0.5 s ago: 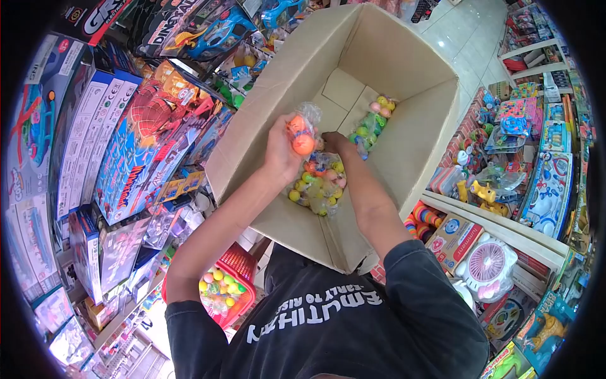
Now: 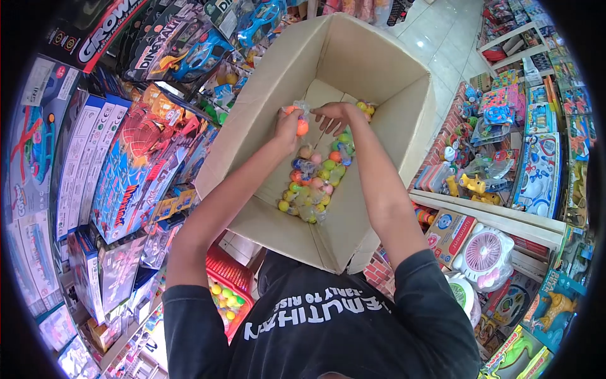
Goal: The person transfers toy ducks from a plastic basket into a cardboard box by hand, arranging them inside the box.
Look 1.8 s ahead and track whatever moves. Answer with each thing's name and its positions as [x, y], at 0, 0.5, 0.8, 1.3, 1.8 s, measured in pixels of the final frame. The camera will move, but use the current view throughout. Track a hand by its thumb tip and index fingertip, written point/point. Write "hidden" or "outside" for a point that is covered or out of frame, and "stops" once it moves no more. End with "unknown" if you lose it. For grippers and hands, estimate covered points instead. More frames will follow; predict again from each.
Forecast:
clear bag of orange toy ducks: [298, 121] [318, 133] [311, 152] [312, 157] [313, 156]
left hand: [301, 110]/[297, 107] [311, 133]/[296, 124] [305, 171]/[300, 151] [305, 179]/[311, 158] [310, 172]/[309, 163]
right hand: [310, 115]/[318, 122] [316, 131]/[322, 128] [314, 149]/[320, 139] [321, 154]/[322, 145] [324, 155]/[326, 150]

